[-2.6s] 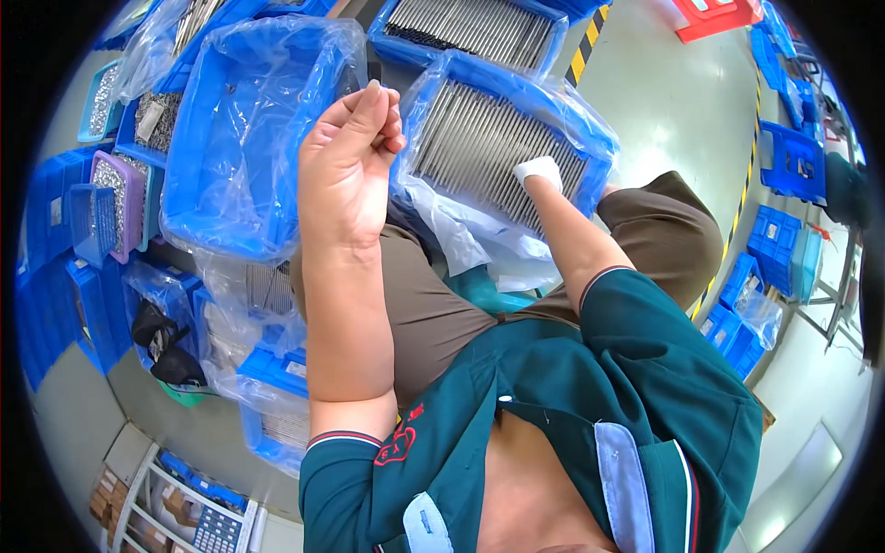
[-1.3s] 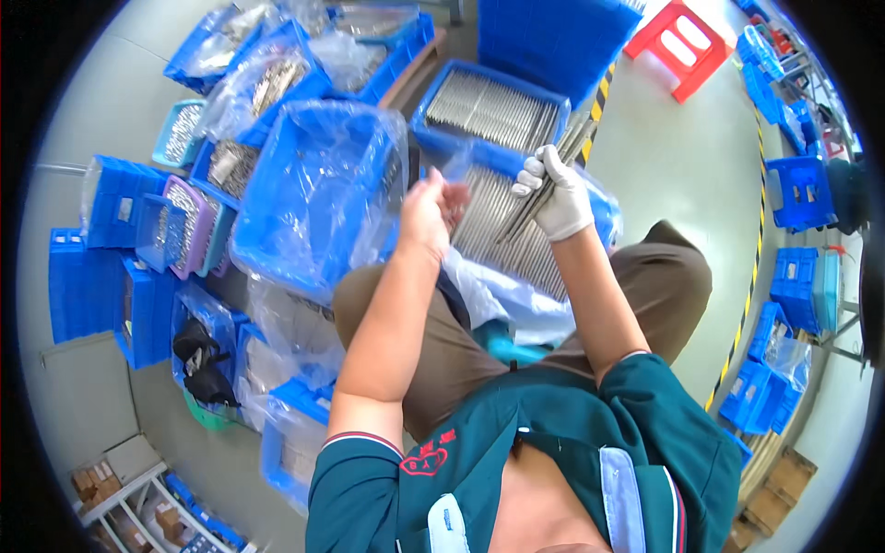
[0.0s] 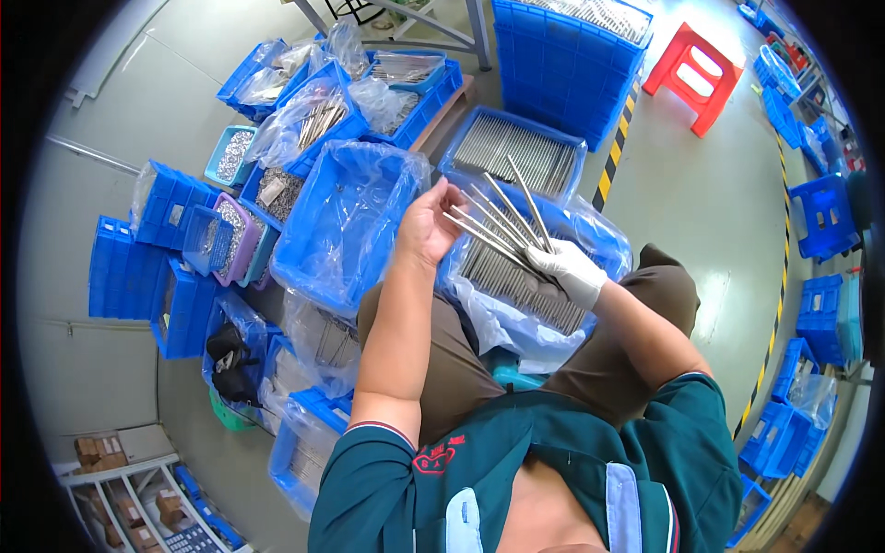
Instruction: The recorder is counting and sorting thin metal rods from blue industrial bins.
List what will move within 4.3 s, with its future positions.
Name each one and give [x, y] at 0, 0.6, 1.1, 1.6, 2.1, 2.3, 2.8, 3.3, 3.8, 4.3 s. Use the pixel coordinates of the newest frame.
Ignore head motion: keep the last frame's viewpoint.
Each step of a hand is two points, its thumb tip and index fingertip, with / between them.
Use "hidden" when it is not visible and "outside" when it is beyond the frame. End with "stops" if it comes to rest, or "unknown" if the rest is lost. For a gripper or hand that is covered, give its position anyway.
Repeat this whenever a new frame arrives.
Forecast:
bundle of thin metal rods: [509, 228] [520, 245] [585, 197] [581, 194] [530, 221] [530, 220] [528, 218] [529, 213] [534, 214] [520, 226]
single thin metal rod: hidden [449, 205] [517, 187] hidden hidden hidden hidden hidden hidden hidden
left hand: [445, 183]/[455, 191] [408, 181]/[412, 198] [529, 219]/[533, 241] [564, 245]/[561, 266] [425, 179]/[461, 184] [422, 179]/[462, 182] [436, 181]/[472, 182] [463, 185]/[469, 175] [474, 199]/[475, 201] [450, 191]/[454, 194]
right hand: [527, 250]/[532, 272] [547, 269]/[545, 281] [569, 200]/[565, 210] [566, 204]/[558, 206] [540, 253]/[543, 251] [539, 251]/[544, 248] [538, 249]/[545, 245] [539, 245]/[549, 241] [541, 249]/[547, 246] [536, 263]/[537, 261]

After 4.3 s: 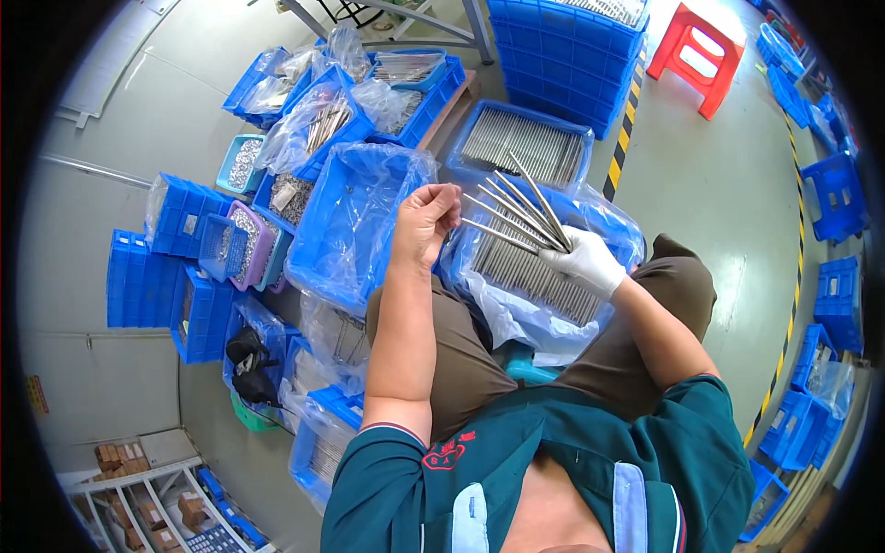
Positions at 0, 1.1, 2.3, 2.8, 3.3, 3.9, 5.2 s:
bundle of thin metal rods: [524, 218] [523, 226] [520, 226] [516, 227] [518, 229] [522, 230] [524, 238]
left hand: [451, 188]/[456, 190] [448, 198]/[457, 199] [447, 192]/[449, 189] [457, 194]/[462, 193] [456, 198]/[459, 197] [466, 206]/[466, 201] [476, 214]/[472, 211]

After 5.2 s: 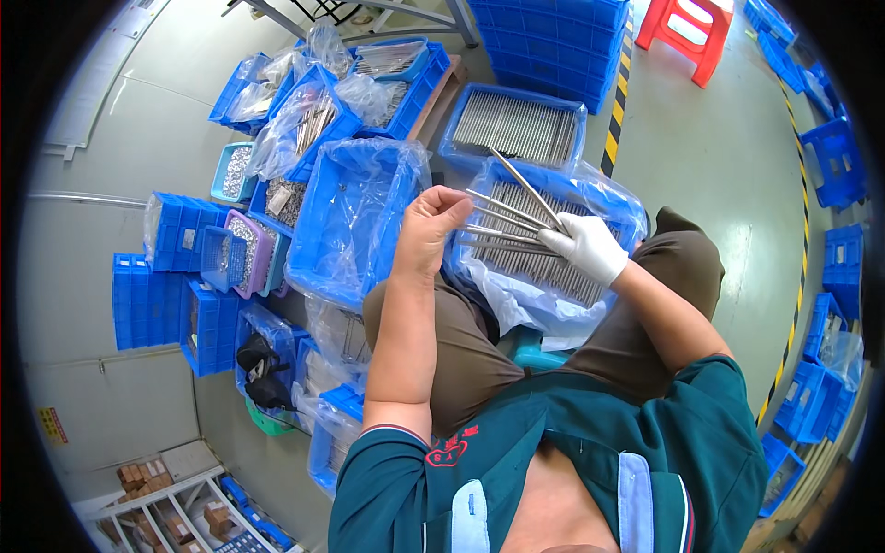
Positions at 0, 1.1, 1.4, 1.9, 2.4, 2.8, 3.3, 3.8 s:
bundle of thin metal rods: [520, 224] [517, 229] [517, 228] [511, 239] [509, 266] [510, 269] [513, 220] [553, 179]
left hand: [468, 203]/[464, 201] [460, 200]/[459, 200] [468, 201]/[465, 201] [442, 190]/[443, 191] [456, 200]/[457, 198] [474, 212]/[471, 210] [416, 182]/[421, 186] [429, 180]/[436, 184]
right hand: [542, 234]/[552, 235] [538, 241]/[549, 243] [539, 241]/[550, 241] [534, 249]/[545, 250] [530, 270]/[544, 275] [532, 273]/[546, 275] [537, 244]/[538, 254] [546, 193]/[544, 197]

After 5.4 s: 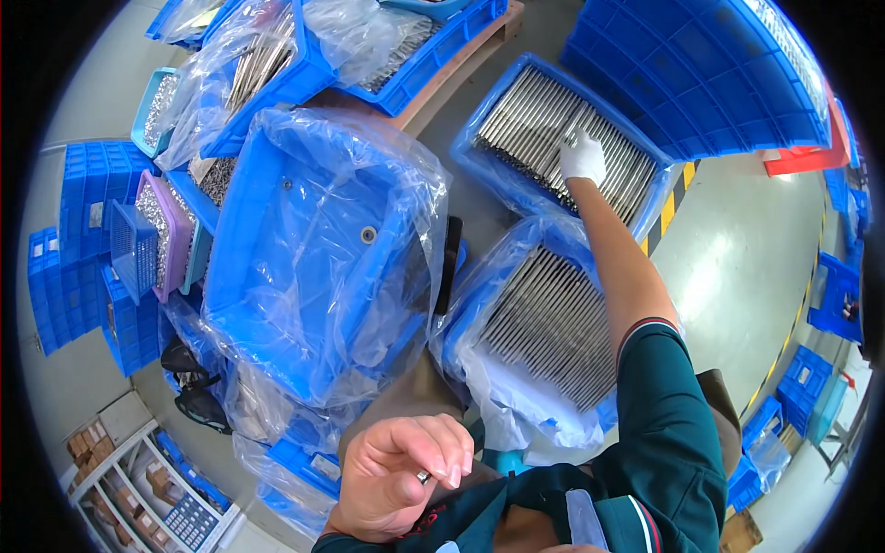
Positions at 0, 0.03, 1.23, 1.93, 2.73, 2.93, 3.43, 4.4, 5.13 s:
bundle of thin metal rods: hidden hidden hidden hidden hidden [589, 301] [593, 316] [633, 403] [668, 478]
left hand: [411, 491]/[438, 472] [412, 491]/[438, 472] [425, 492]/[450, 475] [452, 492]/[480, 471] [410, 460]/[431, 444] [407, 463]/[431, 451] [433, 452]/[454, 441] [490, 356]/[508, 371] [533, 380]/[544, 392]
right hand: [565, 144]/[577, 134] [563, 145]/[574, 133] [579, 144]/[584, 135] [606, 287]/[603, 284] [566, 316]/[583, 316] [598, 327]/[598, 326] [579, 336]/[587, 334] [629, 391]/[626, 393] [626, 517]/[597, 481]

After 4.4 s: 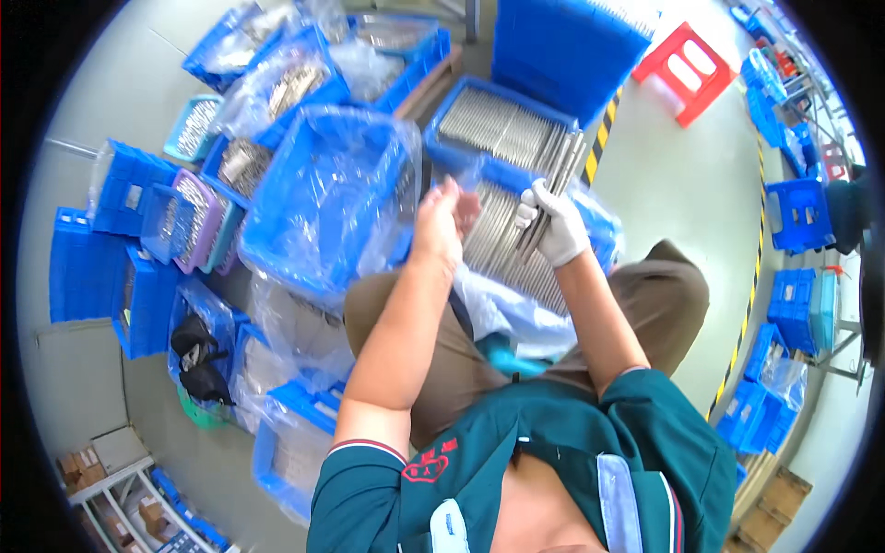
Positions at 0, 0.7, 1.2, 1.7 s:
bundle of thin metal rods: [550, 196] [550, 148] [540, 182] [537, 191]
left hand: [448, 180]/[461, 193] [468, 162]/[476, 170] [482, 177]/[487, 171] [491, 167]/[490, 171]
right hand: [539, 183]/[542, 192] [553, 196]/[532, 209] [558, 214]/[538, 232] [544, 233]/[536, 244]

